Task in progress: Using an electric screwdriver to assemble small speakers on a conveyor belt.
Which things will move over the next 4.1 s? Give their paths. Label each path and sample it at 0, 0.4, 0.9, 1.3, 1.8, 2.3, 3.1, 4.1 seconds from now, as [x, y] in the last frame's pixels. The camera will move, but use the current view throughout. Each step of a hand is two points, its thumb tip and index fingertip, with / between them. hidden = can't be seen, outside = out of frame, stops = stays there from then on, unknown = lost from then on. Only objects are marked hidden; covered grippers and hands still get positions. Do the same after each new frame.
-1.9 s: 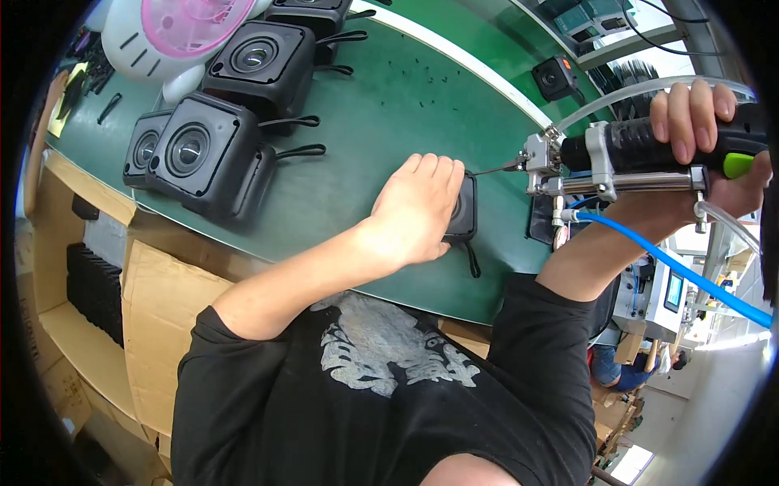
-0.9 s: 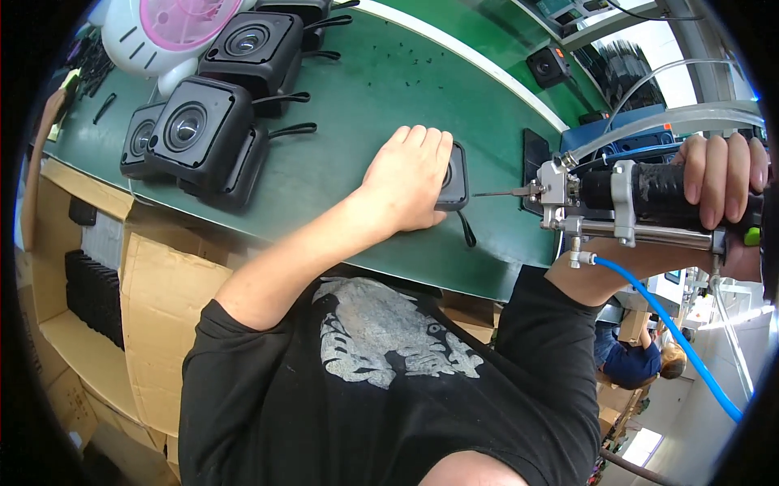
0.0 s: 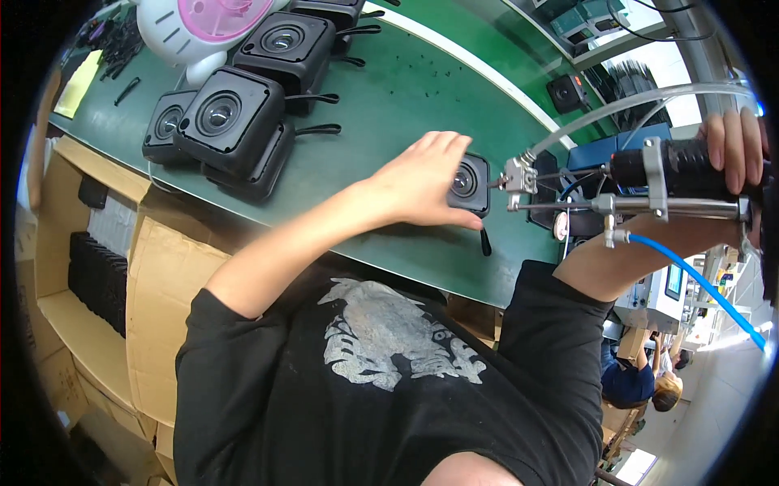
black and green electric screwdriver: [676, 166] [624, 120] [566, 113] [666, 164] [612, 189] [619, 166] [677, 114] [670, 83]
small black speaker with strap: [463, 185] [456, 184] [461, 183] [460, 182] [461, 183] [460, 184] hidden [554, 79]
left hand: [469, 219]/[472, 134] [447, 214]/[439, 142] [451, 218]/[441, 144] [450, 220]/[443, 139] [447, 222]/[442, 148] [439, 216]/[442, 145] [532, 76]/[538, 45] unknown

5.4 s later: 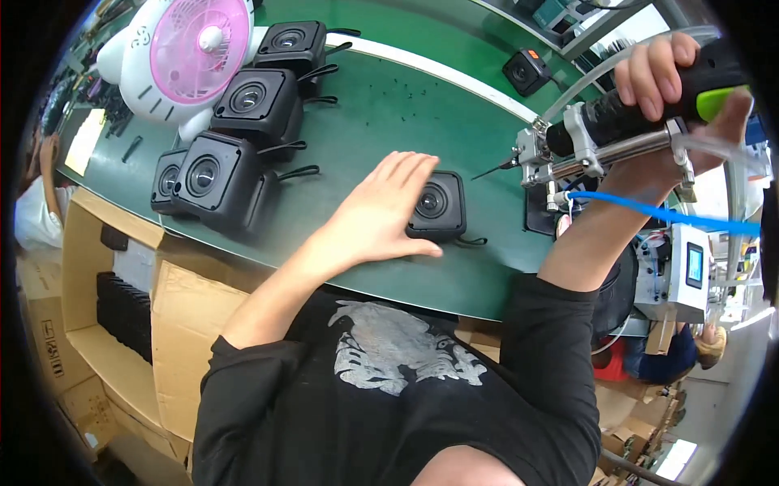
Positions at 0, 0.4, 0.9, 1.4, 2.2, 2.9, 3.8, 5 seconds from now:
black and green electric screwdriver: [611, 120] [585, 109] [587, 108] [591, 112] [550, 110] [584, 112] [613, 124] [571, 208]
small black speaker with strap: [433, 205] [447, 208] [449, 209] [451, 209] [448, 204] [433, 203] [453, 204] [455, 203]
left hand: [432, 244]/[429, 157] [439, 237]/[438, 167] [436, 237]/[438, 172] [435, 240]/[439, 174] [440, 237]/[439, 168] [439, 161]/[431, 125] [438, 232]/[438, 173] [441, 239]/[439, 170]
right hand: [749, 141]/[684, 63] [747, 146]/[665, 52] [739, 120]/[661, 48] [734, 110]/[663, 46] [679, 67]/[614, 49] [724, 92]/[656, 55] unknown

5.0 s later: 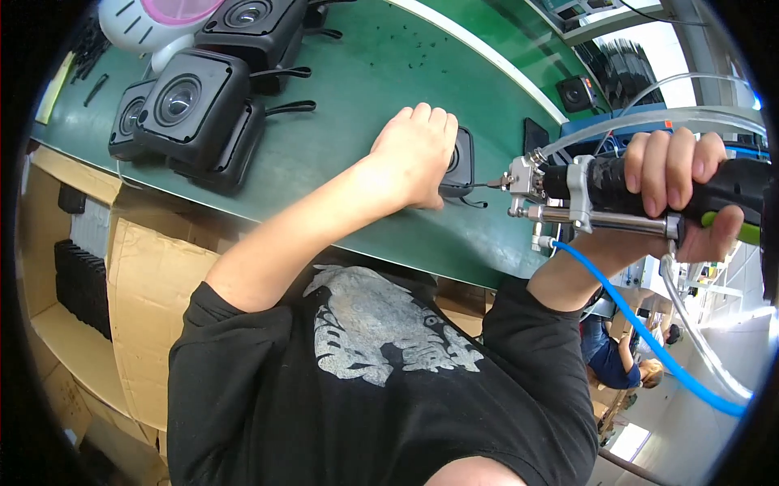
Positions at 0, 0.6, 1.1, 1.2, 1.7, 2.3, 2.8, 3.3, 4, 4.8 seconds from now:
black and green electric screwdriver: [611, 185] [660, 187] [637, 186] [635, 186] [633, 190] [639, 185] [600, 180] [660, 167] [627, 96] [680, 151]
small black speaker with strap: [453, 163] [441, 177] [447, 162] [447, 162] [449, 163] [450, 162] [450, 161] [461, 168] [454, 164] [448, 161]
left hand: [434, 199]/[440, 126] [456, 161]/[453, 152] [436, 195]/[441, 122] [430, 195]/[441, 125] [427, 192]/[441, 126] unknown

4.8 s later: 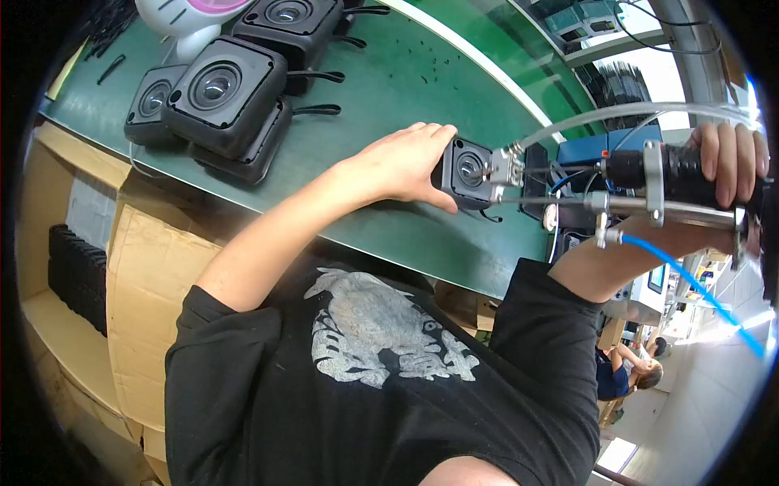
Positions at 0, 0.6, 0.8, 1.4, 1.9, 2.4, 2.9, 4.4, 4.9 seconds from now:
black and green electric screwdriver: [676, 174] [600, 177] [593, 180] [694, 134] [659, 90] [678, 86] [686, 98] [698, 109] [686, 100]
small black speaker with strap: [466, 173] [467, 173] [472, 170] [640, 119] [597, 87] [632, 144] [621, 141] [636, 162] [636, 162]
left hand: [449, 207]/[454, 132] [447, 205]/[454, 136] [451, 203]/[458, 133] [487, 97]/[519, 34] [492, 54]/[520, 31] [464, 15]/outside [503, 70]/[525, 45] [457, 19]/outside [460, 14]/outside

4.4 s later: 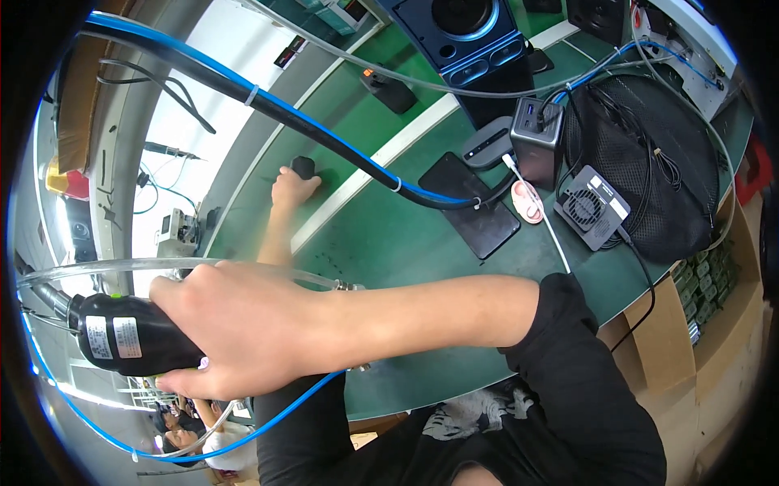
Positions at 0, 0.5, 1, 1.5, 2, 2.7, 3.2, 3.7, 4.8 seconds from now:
black and green electric screwdriver: [170, 337] [177, 324] [209, 251] [229, 316] [239, 328] [239, 341] [248, 327] [273, 327] [302, 392]
small black speaker with strap: [303, 169] [300, 170] [366, 320] [380, 344] [373, 346] [369, 350] [369, 349] [374, 348] [379, 343]
left hand: [318, 179]/[286, 177] [308, 187]/[283, 179] [348, 325]/[344, 292] [377, 327]/[372, 307] [419, 343]/[368, 308] [417, 346]/[366, 311] [420, 342]/[368, 311] [421, 342]/[369, 309] [421, 336]/[376, 306]
right hand: [184, 384]/[195, 317] [185, 380]/[189, 316] [184, 288]/[213, 257] [94, 306]/[140, 278] [115, 368]/[156, 322] [123, 378]/[159, 344] [121, 345]/[165, 338] [157, 318]/[195, 325] [214, 477]/[226, 406]

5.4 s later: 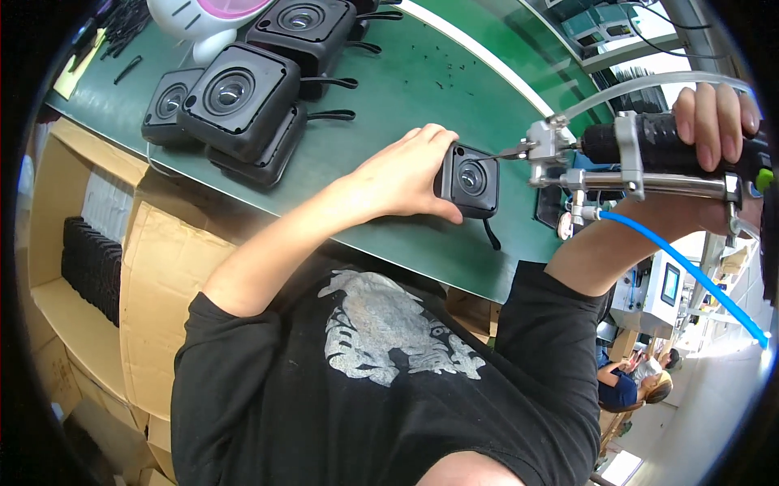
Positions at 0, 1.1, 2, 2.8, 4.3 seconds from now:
black and green electric screwdriver: [655, 142] [665, 202] [622, 187] [685, 131] [667, 159]
small black speaker with strap: [467, 181] [471, 184] [474, 185] [555, 46] [600, 67]
small black speaker with strap: [239, 96] [239, 96] [239, 96] [239, 96] [341, 126]
left hand: [451, 215]/[452, 138] [459, 220]/[457, 146] [453, 215]/[457, 141] [538, 65]/[526, 11] [336, 181]/[343, 45]

